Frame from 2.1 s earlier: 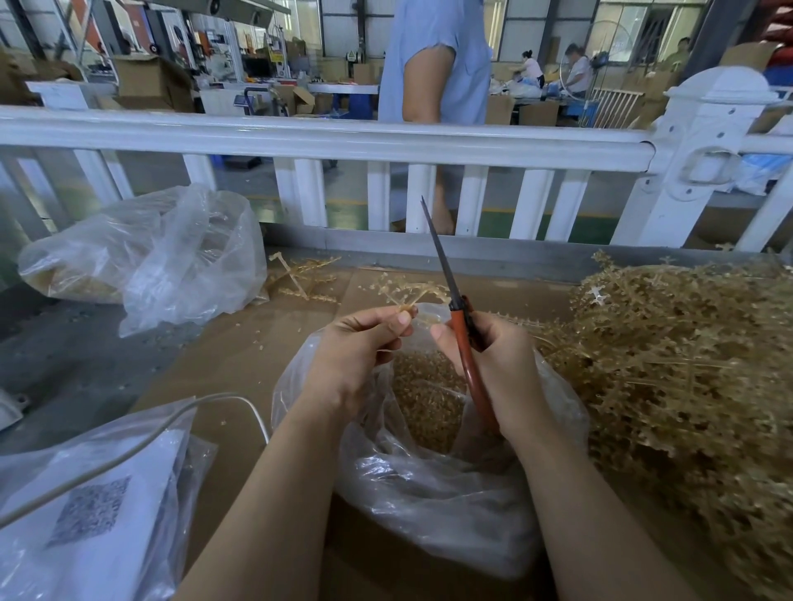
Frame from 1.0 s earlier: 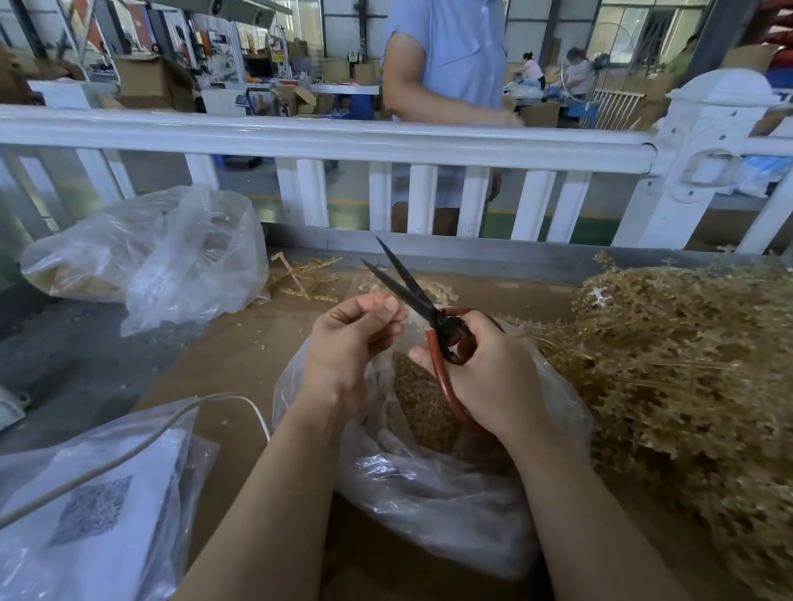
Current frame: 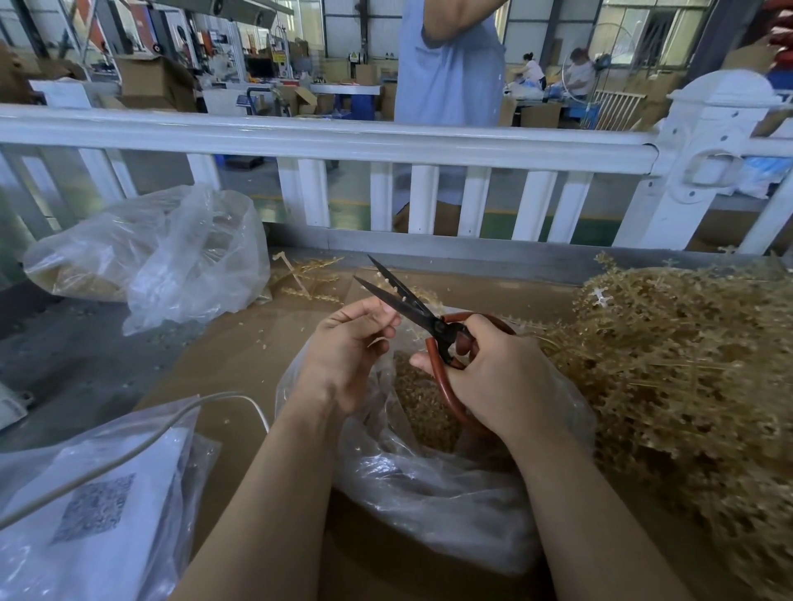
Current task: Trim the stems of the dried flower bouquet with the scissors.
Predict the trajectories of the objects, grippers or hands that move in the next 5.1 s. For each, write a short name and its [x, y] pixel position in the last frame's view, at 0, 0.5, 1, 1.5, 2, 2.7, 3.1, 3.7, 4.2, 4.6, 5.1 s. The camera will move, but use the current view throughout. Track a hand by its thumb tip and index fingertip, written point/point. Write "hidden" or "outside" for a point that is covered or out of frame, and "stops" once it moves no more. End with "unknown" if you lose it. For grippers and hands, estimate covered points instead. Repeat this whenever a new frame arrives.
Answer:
left hand: [396, 315]/[397, 313] [397, 314]/[397, 310] [398, 313]/[400, 316] [379, 296]/[391, 295] [381, 297]/[391, 297] [386, 302]/[397, 301] [387, 301]/[396, 302] [391, 307]/[401, 309] stops

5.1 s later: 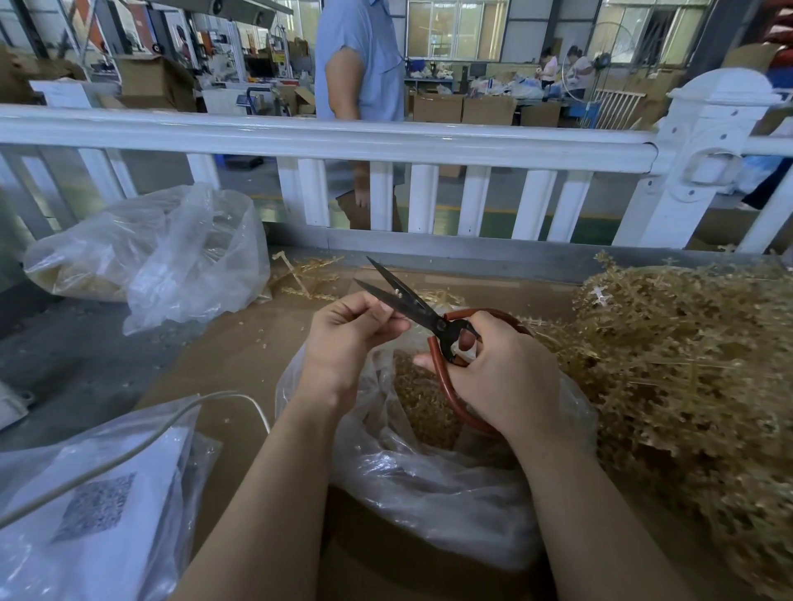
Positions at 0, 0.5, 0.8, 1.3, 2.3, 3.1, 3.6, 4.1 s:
red-handled scissors: [445, 328] [444, 329] [442, 329] [444, 323] [443, 329] [442, 328] [442, 330] [470, 312]
small golden dried flower sprig: [409, 306] [409, 309] [406, 309] [397, 306] [406, 308] [405, 308] [406, 307] [392, 297]
left hand: [387, 310]/[398, 314] [389, 313]/[401, 318] [388, 311]/[399, 317] [387, 307]/[396, 303] [390, 312]/[396, 319] [395, 316]/[400, 313] [397, 309]/[404, 305] [373, 293]/[371, 292]
right hand: [415, 350]/[452, 336] [416, 349]/[454, 341] [413, 347]/[451, 340] [415, 345]/[462, 328] [417, 344]/[452, 334] [414, 348]/[444, 324] [414, 343]/[444, 328] [438, 326]/[462, 328]

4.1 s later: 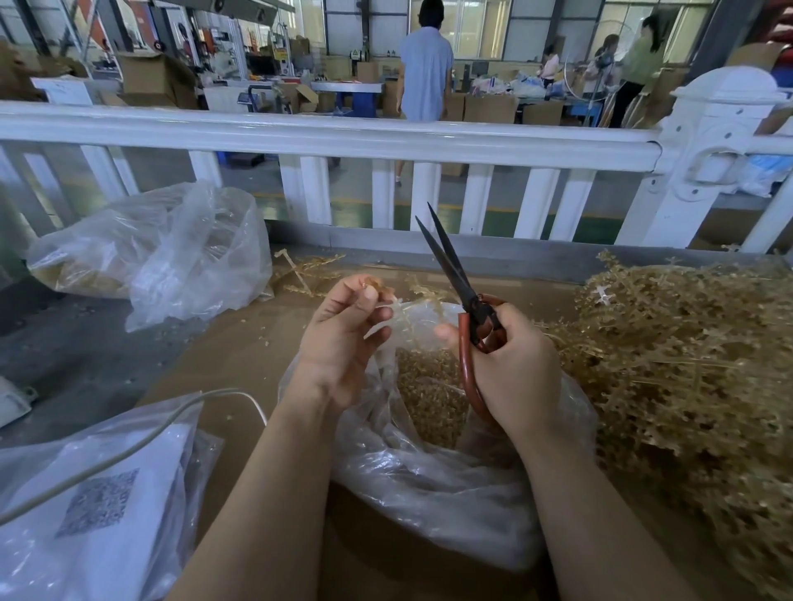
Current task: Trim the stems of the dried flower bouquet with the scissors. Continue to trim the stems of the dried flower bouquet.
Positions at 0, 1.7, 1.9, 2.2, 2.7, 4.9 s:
red-handled scissors: [475, 310] [499, 299] [501, 296] [502, 296] [511, 295] [509, 297]
small golden dried flower sprig: [396, 294] [312, 297] stops
branched golden dried flower sprig: hidden hidden hidden [505, 264] [381, 217] [448, 293]
right hand: [443, 323]/[466, 326] [466, 303]/[478, 303] [470, 301]/[480, 299] [472, 302]/[480, 311] [484, 298]/[485, 321] [455, 324]/[473, 321]

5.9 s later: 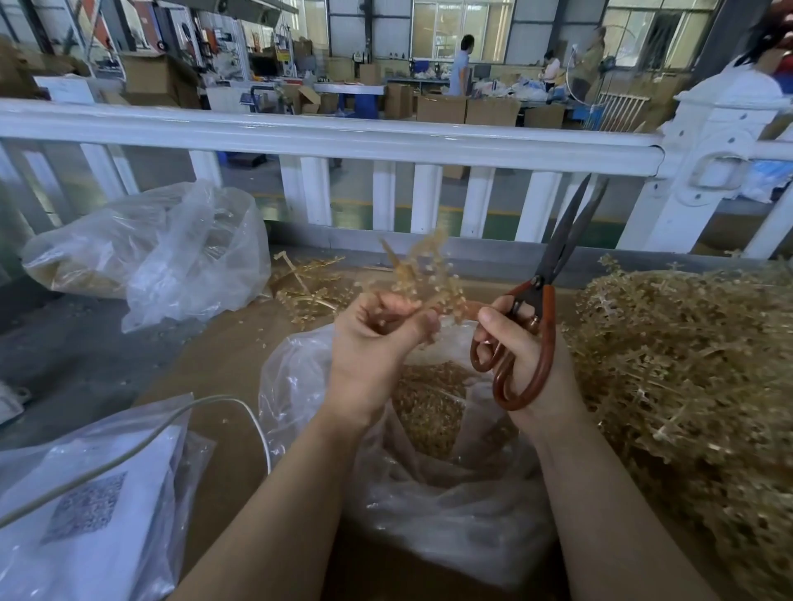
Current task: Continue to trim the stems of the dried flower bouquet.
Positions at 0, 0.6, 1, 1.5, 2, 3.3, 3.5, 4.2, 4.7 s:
red-handled scissors: [535, 294] [517, 296] [506, 299] [500, 300] [491, 302] [440, 331] stops
branched golden dried flower sprig: [424, 283] [360, 306] [359, 307] [352, 313] [355, 316] [333, 312] stops
left hand: [435, 320]/[415, 314] [421, 321]/[415, 317] [454, 337]/[443, 341] [443, 326]/[438, 329] [445, 335]/[439, 331] [398, 300]/[390, 302] [399, 303]/[392, 302] [402, 303]/[406, 301] [403, 303]/[405, 299]
right hand: [476, 311]/[485, 310] [464, 321]/[461, 312] [450, 326]/[457, 325] [447, 330]/[452, 324] [439, 332]/[450, 324] [407, 359]/[439, 341] [408, 359]/[439, 340] [412, 359]/[441, 345] [407, 362]/[439, 348]

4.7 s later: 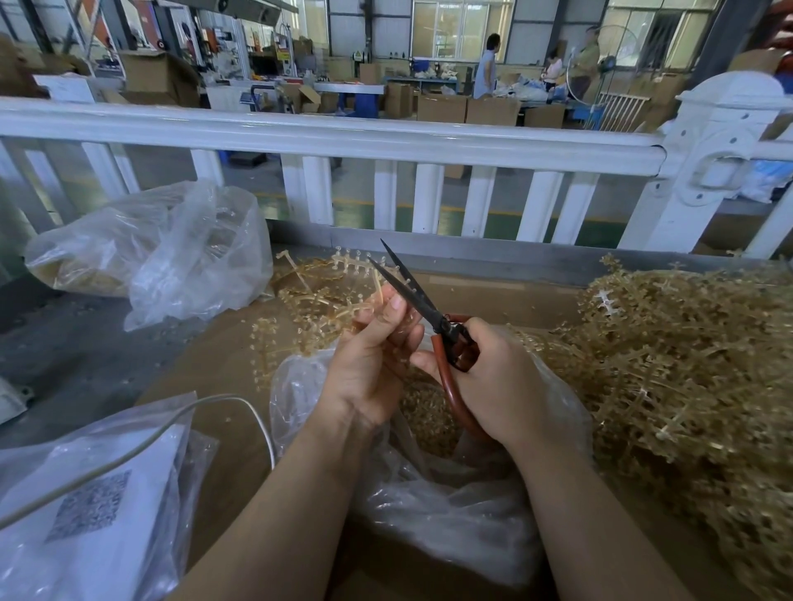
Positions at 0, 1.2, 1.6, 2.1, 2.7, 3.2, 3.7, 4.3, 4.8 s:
red-handled scissors: [445, 330] [450, 325] [452, 323] [456, 323] [463, 319] [449, 327] stops
branched golden dried flower sprig: [341, 313] [346, 309] [347, 310] [351, 310] [349, 312] [324, 310] [312, 310] [318, 309] [321, 308]
left hand: [408, 301]/[409, 298] [415, 306]/[408, 304] [418, 304]/[410, 290] [422, 311]/[418, 307] [360, 276]/[424, 314] [396, 288]/[397, 283] [382, 293]/[391, 289] [390, 295]/[396, 290] [391, 297]/[399, 295]
right hand: [412, 360]/[444, 347] [422, 347]/[455, 336] [422, 347]/[453, 337] [427, 342]/[457, 331] [429, 338]/[457, 331] [421, 352]/[456, 346] [417, 355]/[452, 345] [420, 353]/[455, 337] [422, 348]/[458, 334]

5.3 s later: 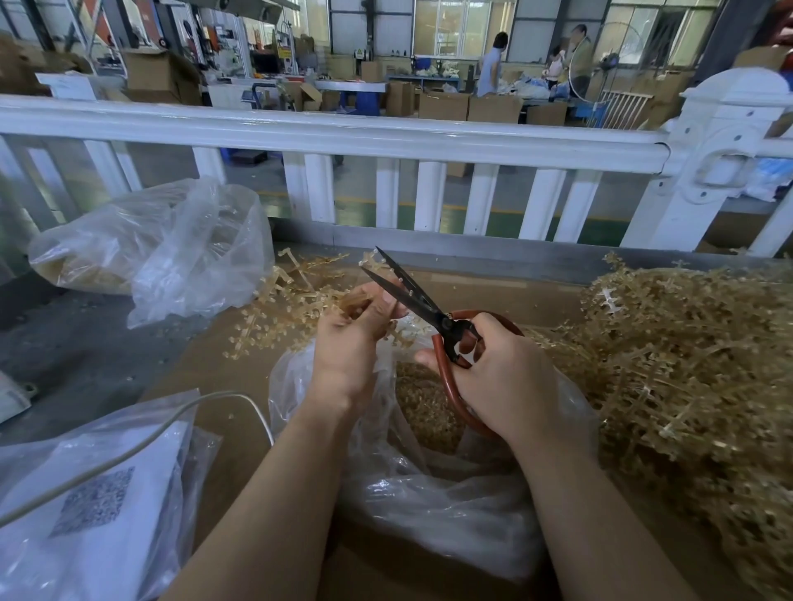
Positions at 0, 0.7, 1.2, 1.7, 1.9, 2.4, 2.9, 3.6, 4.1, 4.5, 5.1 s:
left hand: [389, 300]/[397, 298] [400, 304]/[400, 302] [405, 312]/[407, 313] [405, 310]/[407, 309] [401, 305]/[404, 309] [399, 303]/[405, 304] [409, 314]/[407, 316] [408, 314]/[403, 308] [411, 318]/[406, 317] [412, 306]/[408, 310] [403, 304]/[401, 303]

